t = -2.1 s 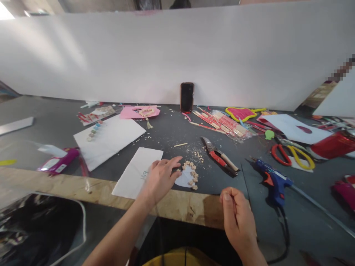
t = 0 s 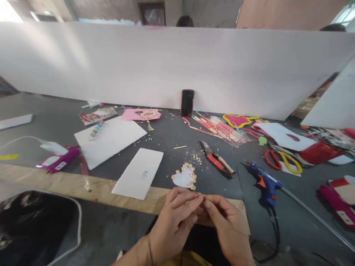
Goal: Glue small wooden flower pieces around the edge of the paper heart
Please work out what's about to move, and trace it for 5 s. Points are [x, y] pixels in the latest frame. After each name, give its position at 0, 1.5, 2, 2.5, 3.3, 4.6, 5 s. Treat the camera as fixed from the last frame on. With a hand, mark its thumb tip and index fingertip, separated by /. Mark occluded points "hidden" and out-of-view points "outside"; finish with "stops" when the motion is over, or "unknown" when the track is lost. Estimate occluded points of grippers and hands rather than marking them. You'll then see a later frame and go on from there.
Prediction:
left hand: [194, 213]/[207, 199] [163, 178]/[167, 168] [171, 175]/[172, 175] [172, 172]/[174, 174] [172, 173]/[174, 173] [175, 190]/[178, 182] [168, 184]/[174, 178]

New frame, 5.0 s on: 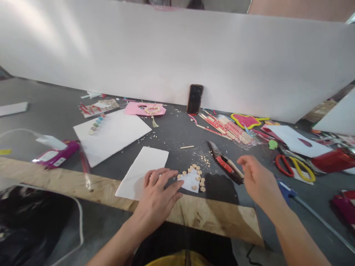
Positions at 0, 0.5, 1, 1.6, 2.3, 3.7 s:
red-handled pruning shears: [224, 162] [224, 158] [235, 155] [241, 137] [244, 143] [244, 143]
left hand: [178, 189]/[183, 183] [173, 196]/[181, 192] [162, 201]/[171, 197] [155, 202]/[165, 197] [154, 208]/[164, 203] [159, 205]/[170, 201]
right hand: [245, 165]/[237, 163] [228, 163]/[228, 158] [238, 158]/[236, 151] [238, 142]/[241, 137] [215, 147]/[216, 143] [223, 146]/[224, 143]

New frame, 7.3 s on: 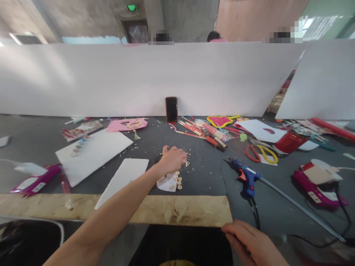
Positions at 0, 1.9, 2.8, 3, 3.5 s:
left hand: [181, 160]/[183, 163] [192, 196]/[197, 192] [183, 165]/[191, 166] [175, 160]/[180, 157] [164, 159]/[168, 157]
right hand: [227, 232]/[220, 234] [270, 248]/[253, 244] [258, 193]/[252, 199] [266, 190]/[266, 207] [242, 182]/[252, 187]

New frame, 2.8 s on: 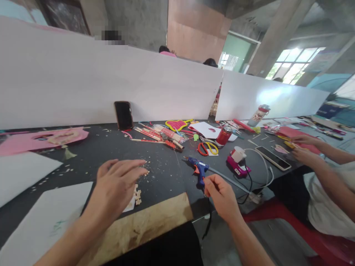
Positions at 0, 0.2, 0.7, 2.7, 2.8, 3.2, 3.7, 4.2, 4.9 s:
blue hot glue gun: [199, 168] [199, 168] [198, 167] [192, 175] [192, 176] [178, 184] stops
tiny wooden piece: hidden hidden hidden [146, 156] [146, 157] [145, 178] stops
left hand: [138, 173]/[147, 172] [127, 171]/[134, 166] [112, 174]/[119, 169] [144, 156]/[147, 160] [144, 157]/[146, 160] [144, 176]/[143, 180] stops
right hand: [204, 178]/[202, 185] [210, 174]/[211, 187] [196, 173]/[203, 175] [185, 183]/[183, 185] [185, 183]/[182, 186] [179, 189]/[169, 190] [177, 192]/[166, 191] [178, 192]/[168, 188] [179, 192]/[168, 187]

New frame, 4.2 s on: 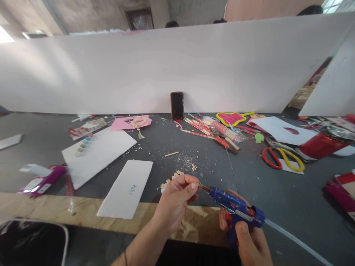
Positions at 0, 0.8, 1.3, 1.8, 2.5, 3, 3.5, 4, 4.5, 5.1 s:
blue hot glue gun: [237, 208] [238, 209] [237, 209] [244, 198] [251, 186] stops
tiny wooden piece: [199, 184] [198, 185] [198, 184] [183, 184] [161, 200] [154, 201] [165, 203] [184, 214] [187, 217] [184, 209]
tiny wooden piece: hidden hidden hidden hidden hidden [196, 165] [187, 191] [188, 213] [191, 216] [196, 213]
left hand: [199, 182]/[196, 183] [201, 184]/[197, 185] [200, 183]/[196, 185] [183, 184]/[181, 185] [160, 199]/[158, 201] [154, 200]/[152, 202] [164, 203]/[163, 205] [185, 213]/[182, 216] [189, 219]/[184, 219] [183, 210]/[180, 194]

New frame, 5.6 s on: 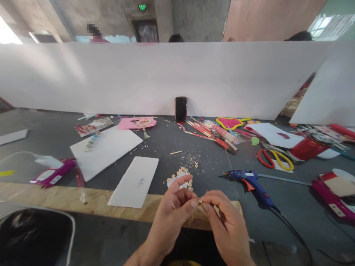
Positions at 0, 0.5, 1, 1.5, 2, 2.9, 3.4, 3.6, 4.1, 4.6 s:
tiny wooden piece: [200, 202] [201, 204] [203, 203] [210, 203] [204, 205] [177, 179] [195, 207] [192, 207] [188, 207] [188, 211]
left hand: [199, 197]/[192, 177] [200, 200]/[191, 179] [199, 198]/[194, 182] [201, 204]/[208, 196] [199, 202]/[204, 204] [176, 179]/[178, 179] [193, 205]/[197, 205] [191, 206]/[195, 204] [187, 207]/[190, 204] [187, 212]/[189, 210]

